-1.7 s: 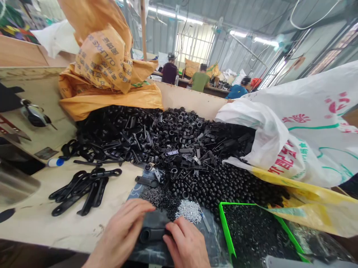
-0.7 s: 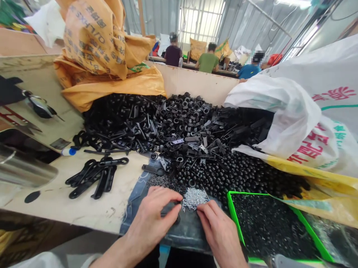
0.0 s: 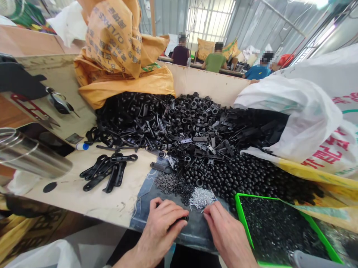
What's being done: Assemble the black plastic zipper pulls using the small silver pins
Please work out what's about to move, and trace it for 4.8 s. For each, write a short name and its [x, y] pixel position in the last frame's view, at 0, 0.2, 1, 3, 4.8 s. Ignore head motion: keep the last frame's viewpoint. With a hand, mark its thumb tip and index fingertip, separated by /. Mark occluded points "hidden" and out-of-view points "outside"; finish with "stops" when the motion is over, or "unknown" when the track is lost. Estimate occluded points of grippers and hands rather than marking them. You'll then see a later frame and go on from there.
gray electric screwdriver: [316, 262] [316, 262] hidden [286, 234] [225, 203]
small silver pin: [202, 211] [201, 213] [187, 212] hidden hidden
left hand: [186, 219]/[190, 216] [186, 217]/[189, 216] [184, 216]/[185, 222] [185, 220]/[186, 222] [184, 218]/[182, 223]
right hand: [208, 213]/[207, 218] [205, 217]/[202, 222] [185, 211]/[189, 208] [229, 216]/[242, 211] [183, 201]/[191, 204]

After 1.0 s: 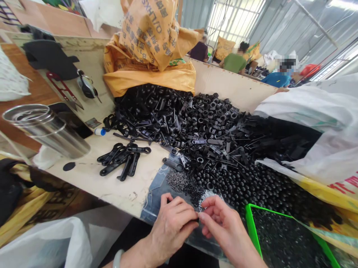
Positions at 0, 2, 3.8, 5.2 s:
gray electric screwdriver: hidden [313, 258] [243, 212] hidden
right hand: [198, 212]/[201, 210] [255, 229]/[270, 226] [201, 203]/[209, 208] [187, 163]/[184, 164]

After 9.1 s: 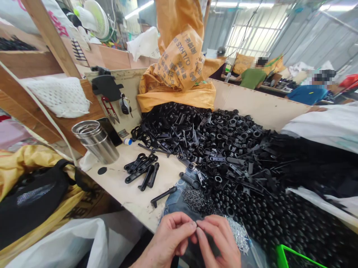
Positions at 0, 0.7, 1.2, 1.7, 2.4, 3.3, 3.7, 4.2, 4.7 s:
black plastic pull with ring end: [164, 195] [164, 195] [164, 195] [164, 198] [175, 226] [183, 238] stops
left hand: [198, 221]/[193, 232] [196, 224]/[190, 231] [194, 222]/[189, 232] [167, 191]/[171, 193] [182, 232]/[185, 227] [187, 249]/[191, 238] [185, 253]/[192, 238] stops
right hand: [202, 229]/[198, 226] [200, 232]/[197, 228] [200, 230]/[196, 229] [202, 227]/[198, 228] [202, 237]/[199, 238] [195, 236]/[192, 236] [194, 244]/[189, 238] unknown

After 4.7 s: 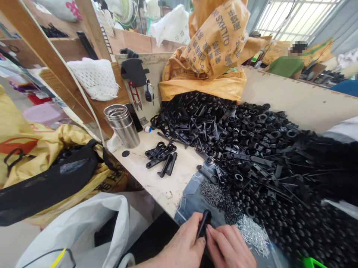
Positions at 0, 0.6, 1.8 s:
black plastic pull with ring end: [201, 229] [201, 227] [197, 218]
left hand: [203, 241]/[209, 229] [202, 238]/[208, 224] [204, 237]/[202, 221]

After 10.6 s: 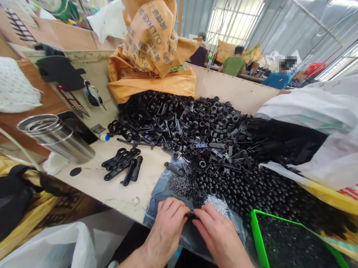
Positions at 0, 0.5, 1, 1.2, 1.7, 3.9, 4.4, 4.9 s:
black plastic pull with ring end: [182, 215] [179, 214] [181, 215] [182, 215] [186, 222] stops
small round black plastic cap: [191, 214] [189, 213] [191, 216] [193, 217] hidden [199, 227] hidden hidden
left hand: [182, 213]/[191, 216] [181, 214]/[190, 213] [181, 214]/[190, 214] [180, 217]/[191, 212] [212, 232]/[221, 238] [183, 239]/[187, 237] [181, 238]/[189, 235] [182, 238]/[189, 240]
right hand: [197, 218]/[193, 218] [196, 215]/[196, 222] [190, 218]/[191, 212] [203, 226]/[205, 210] [228, 253]/[213, 254] unknown

